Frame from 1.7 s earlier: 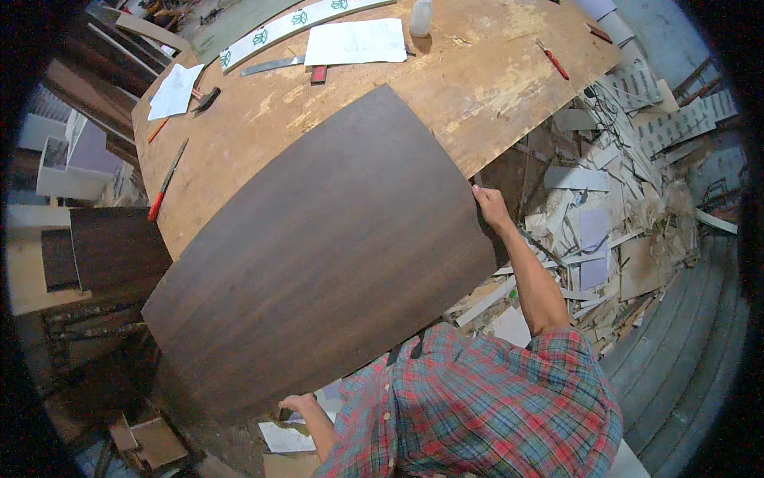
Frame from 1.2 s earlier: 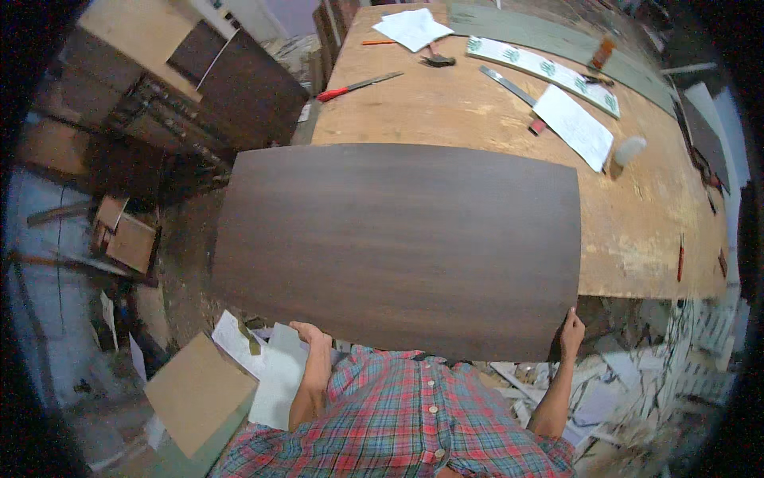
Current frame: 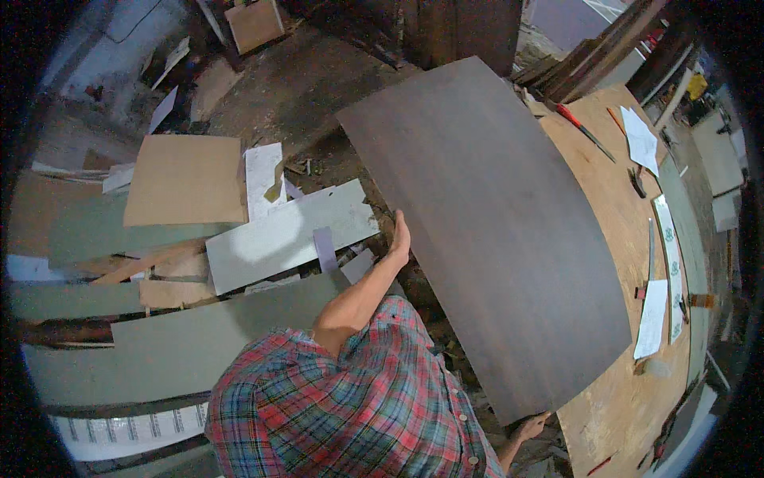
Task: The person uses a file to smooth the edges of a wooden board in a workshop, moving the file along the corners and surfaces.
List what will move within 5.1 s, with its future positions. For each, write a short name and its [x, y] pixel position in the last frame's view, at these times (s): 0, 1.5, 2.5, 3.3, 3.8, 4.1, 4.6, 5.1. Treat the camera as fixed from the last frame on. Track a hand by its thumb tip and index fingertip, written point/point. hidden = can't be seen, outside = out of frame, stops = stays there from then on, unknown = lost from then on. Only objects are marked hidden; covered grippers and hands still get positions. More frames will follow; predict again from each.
dark brown laminated wooden board: [501, 233] [527, 263] [526, 188] [527, 211] [496, 198] [481, 187] [471, 183] [459, 175]
metal file with red handle: [586, 131] [586, 131] [586, 131] [591, 163] [385, 231] [380, 179] [415, 170] [422, 180]
left hand: [401, 210]/[400, 219] [431, 117]/[420, 124] [471, 130]/[462, 140] [387, 160]/[389, 171] [399, 154]/[407, 159] [449, 138]/[438, 143] [459, 136]/[447, 139] [459, 133]/[444, 136]
right hand: [550, 414]/[544, 414] [485, 432]/[473, 428] [597, 164]/[611, 169] [598, 182]/[600, 186] [352, 211]/[366, 230] [345, 177]/[361, 179] [374, 185]/[396, 173] [381, 190]/[403, 181]

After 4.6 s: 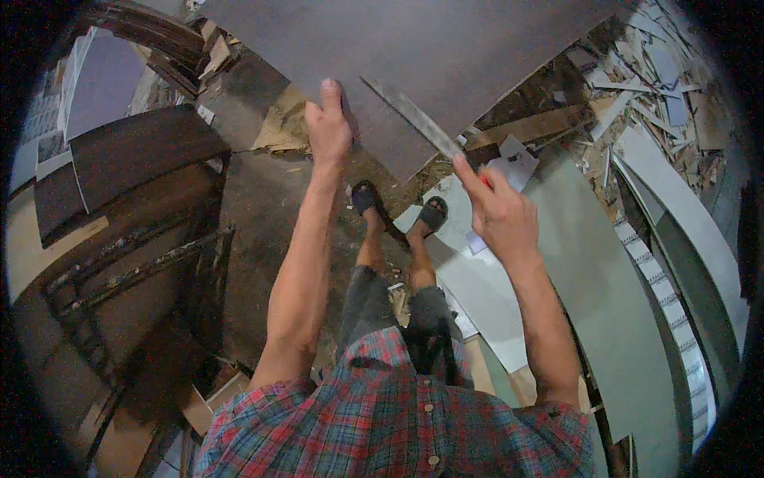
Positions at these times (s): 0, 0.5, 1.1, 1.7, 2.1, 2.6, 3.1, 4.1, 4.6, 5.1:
dark brown laminated wooden board: [412, 42] [411, 57] [413, 71] [415, 70] [401, 69] [388, 53] [377, 48] [387, 49] [379, 48] [372, 47]
metal file with red handle: [432, 131] [454, 111] [438, 180] [426, 162] [432, 151] [443, 128] [462, 96] [452, 208] [463, 128] [462, 178]
left hand: [330, 81]/[337, 106] [331, 77]/[340, 105] [309, 85]/[346, 85] [302, 86]/[368, 86] [315, 91]/[363, 101] [308, 94]/[340, 95] [306, 85]/[356, 98] [351, 107]/[343, 109] outside outside
right hand: [480, 196]/[457, 163] [488, 181]/[474, 144] [465, 251]/[448, 219] [455, 230]/[436, 194] [458, 214]/[443, 180] [477, 192]/[457, 159] [481, 167]/[472, 130] [477, 263]/[482, 242] [505, 197]/[488, 158] [513, 224]/[495, 189]

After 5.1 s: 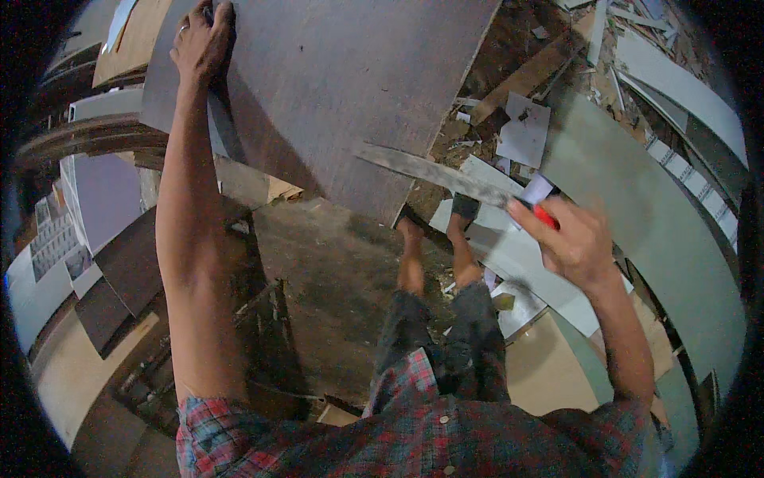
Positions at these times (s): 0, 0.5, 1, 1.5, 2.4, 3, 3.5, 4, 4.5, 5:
dark brown laminated wooden board: [322, 72] [319, 73] [324, 75] [313, 78] [322, 63] [357, 13] stops
metal file with red handle: [463, 184] [458, 114] [421, 69] [449, 77] [518, 68] [586, 53] [577, 77] [575, 78] [583, 70] [562, 83]
left hand: [228, 17]/[207, 2] [218, 5]/[196, 0] [220, 2]/outside [207, 26]/[205, 5] [220, 17]/[202, 10] [459, 62]/[440, 21] [521, 113]/[518, 100] [478, 168]/[470, 146] [412, 169]/[410, 169] [436, 155]/[434, 140]
right hand: [538, 215]/[502, 187] [542, 170]/[503, 140] [516, 112]/[464, 79] [545, 120]/[497, 86] [591, 129]/[560, 90] [613, 132]/[611, 98] [600, 148]/[599, 119] [610, 142]/[602, 114] [618, 137]/[609, 111] [610, 139]/[599, 112]

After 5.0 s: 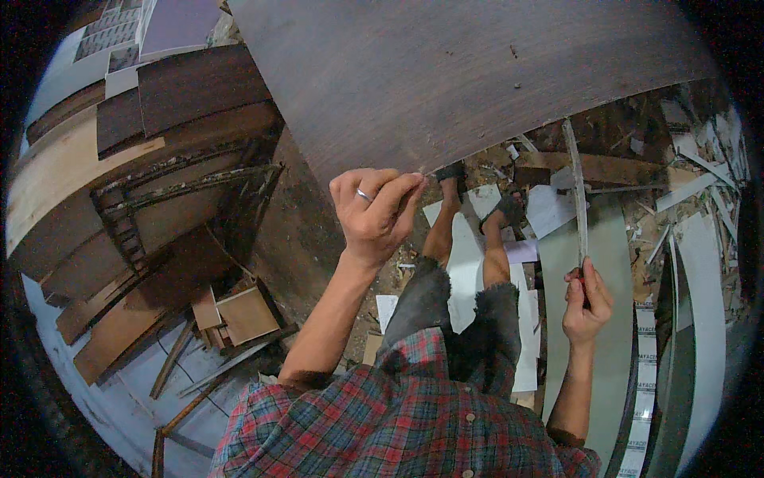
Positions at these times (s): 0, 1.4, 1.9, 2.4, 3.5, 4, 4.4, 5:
dark brown laminated wooden board: [442, 48] [454, 47] [447, 38] hidden [466, 21] [466, 21] [466, 21] [454, 27]
metal file with red handle: [580, 206] [560, 124] [552, 94] [562, 165] [656, 162] [616, 190] [572, 191] [595, 96]
left hand: [412, 185]/[412, 177] outside outside unknown
right hand: [577, 280]/[585, 255] [599, 220]/[586, 172] [597, 195]/[579, 141] [590, 245]/[583, 199] [624, 232]/[645, 198] [597, 266]/[609, 245] [592, 273]/[594, 242] [628, 196]/[621, 144]

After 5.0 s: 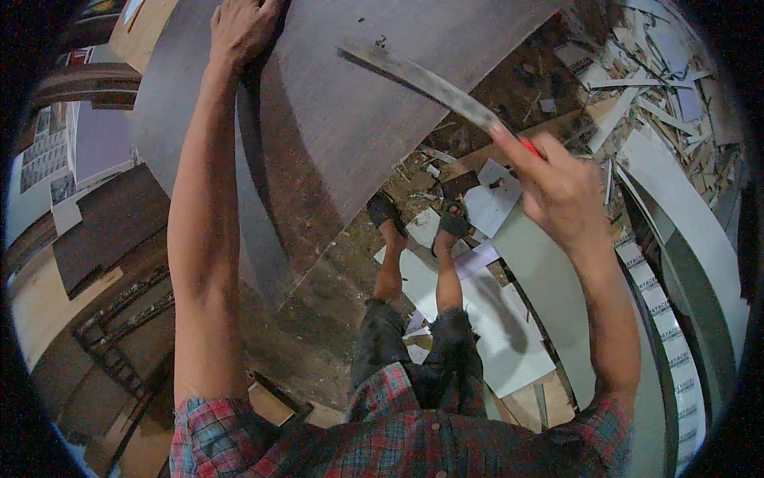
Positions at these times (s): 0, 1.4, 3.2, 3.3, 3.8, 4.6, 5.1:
dark brown laminated wooden board: [310, 96] [313, 73] [317, 54] [329, 51] [324, 45] [354, 16] [340, 26]
metal file with red handle: [451, 97] [458, 41] [510, 4] [540, 72] [547, 12] [554, 129] [552, 173]
left hand: outside outside [264, 11]/outside [271, 5]/outside outside [384, 210]/[408, 153] [366, 230]/[378, 172]
right hand: [529, 172]/[493, 131] [537, 113]/[504, 67] [571, 84]/[550, 38] [589, 148]/[576, 107] [600, 89]/[581, 48] [551, 202]/[557, 180] [545, 239]/[553, 217]

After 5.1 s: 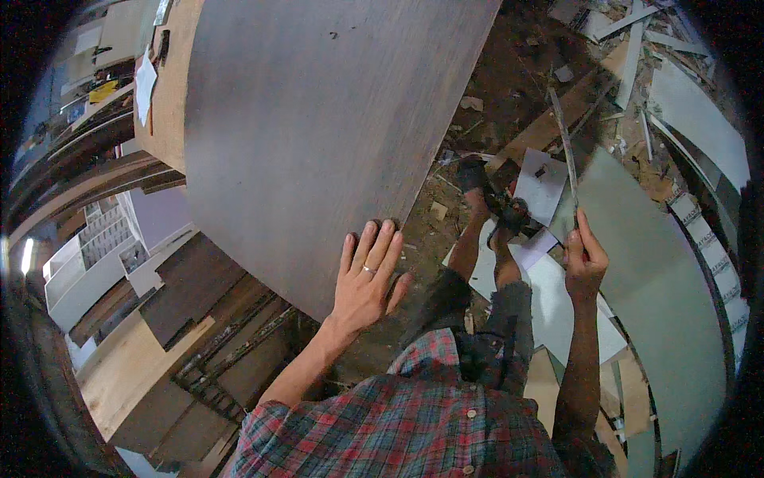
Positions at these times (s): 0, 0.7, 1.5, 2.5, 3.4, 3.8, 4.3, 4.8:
dark brown laminated wooden board: [322, 119] [323, 83] [338, 44] [339, 42] [332, 48] [342, 55] [343, 57] [346, 48]
metal file with red handle: [569, 167] [518, 169] outside [524, 70] [530, 78] [479, 16] [479, 0] outside
left hand: [403, 271]/[397, 228] [350, 186]/[330, 163] [460, 100]/[422, 19] [399, 52]/outside [388, 116]/[342, 27] outside outside outside
right hand: [573, 236]/[579, 212] [568, 231]/[554, 199] [570, 47]/[546, 4] [597, 136]/[576, 92] [601, 147]/[581, 108] [574, 75]/[533, 41] [570, 53]/[528, 21] [615, 68]/[573, 25]

